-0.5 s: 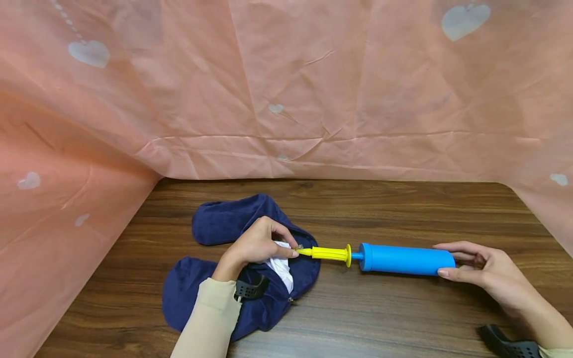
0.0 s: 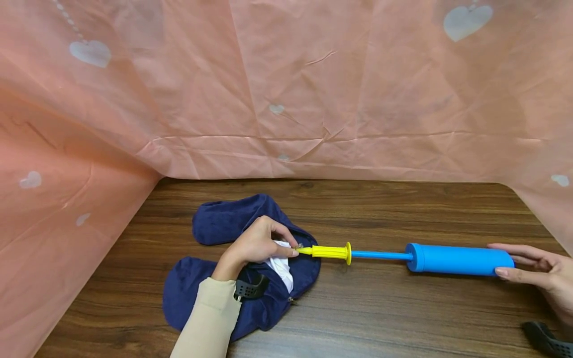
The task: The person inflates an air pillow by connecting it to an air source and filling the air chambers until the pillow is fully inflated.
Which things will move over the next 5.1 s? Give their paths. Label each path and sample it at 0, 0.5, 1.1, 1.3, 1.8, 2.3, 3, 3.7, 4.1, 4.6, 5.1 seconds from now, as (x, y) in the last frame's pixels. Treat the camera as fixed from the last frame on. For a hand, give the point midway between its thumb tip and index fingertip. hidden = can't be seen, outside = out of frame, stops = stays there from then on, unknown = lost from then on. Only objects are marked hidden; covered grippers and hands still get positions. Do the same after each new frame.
blue hand air pump with yellow nozzle: (444, 260) (422, 260) (394, 260) (386, 261) (395, 259) (451, 256) (420, 260) (382, 260) (383, 262) (388, 263) (432, 260)

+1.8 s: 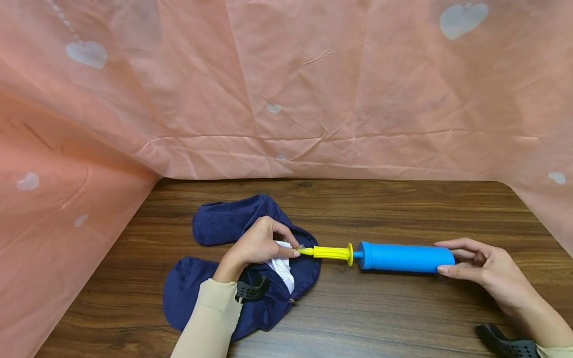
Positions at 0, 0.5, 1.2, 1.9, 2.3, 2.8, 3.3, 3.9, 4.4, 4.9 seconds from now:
blue hand air pump with yellow nozzle: (394, 258) (450, 254) (419, 258) (381, 259) (382, 260) (386, 261) (431, 258) (449, 259) (430, 257) (402, 257)
right hand: (443, 254) (505, 249) (467, 258) (427, 259) (423, 261) (431, 262) (473, 257) (494, 256) (471, 255) (444, 255)

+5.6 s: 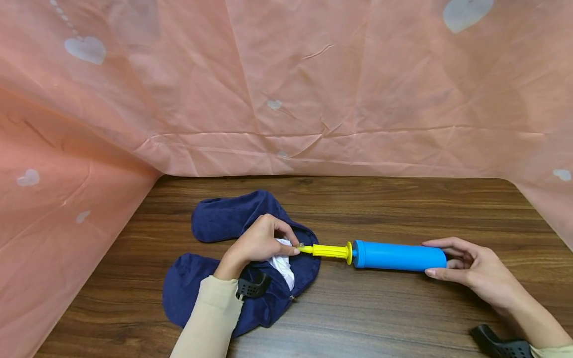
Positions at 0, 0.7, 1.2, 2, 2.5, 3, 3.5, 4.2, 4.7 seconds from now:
blue hand air pump with yellow nozzle: (387, 256) (423, 256) (453, 257) (435, 258) (407, 257) (385, 256) (384, 257) (425, 255) (430, 258)
right hand: (430, 255) (469, 252) (505, 251) (481, 254) (454, 254) (433, 256) (430, 256) (471, 251) (477, 255)

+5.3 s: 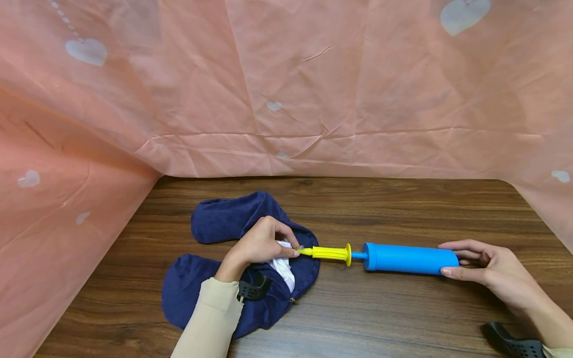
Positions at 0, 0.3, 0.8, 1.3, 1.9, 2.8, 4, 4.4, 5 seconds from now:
blue hand air pump with yellow nozzle: (398, 259) (385, 259) (393, 259) (432, 260) (434, 261) (387, 260) (446, 259) (450, 259) (419, 260)
right hand: (445, 257) (432, 258) (441, 258) (479, 256) (481, 257) (435, 260) (496, 255) (501, 256) (468, 257)

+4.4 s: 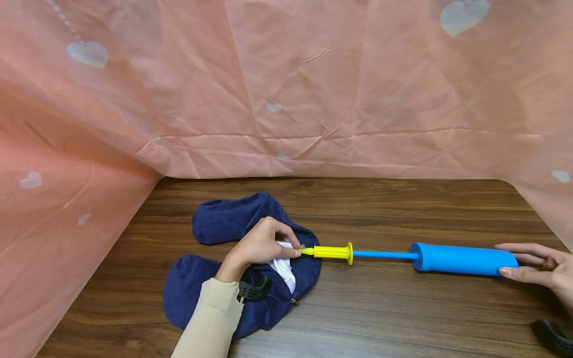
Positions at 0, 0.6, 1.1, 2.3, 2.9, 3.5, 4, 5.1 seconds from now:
blue hand air pump with yellow nozzle: (450, 259) (419, 260) (389, 261) hidden (429, 258) (391, 258) (386, 258) hidden
right hand: (501, 256) (468, 257) (439, 261) unknown

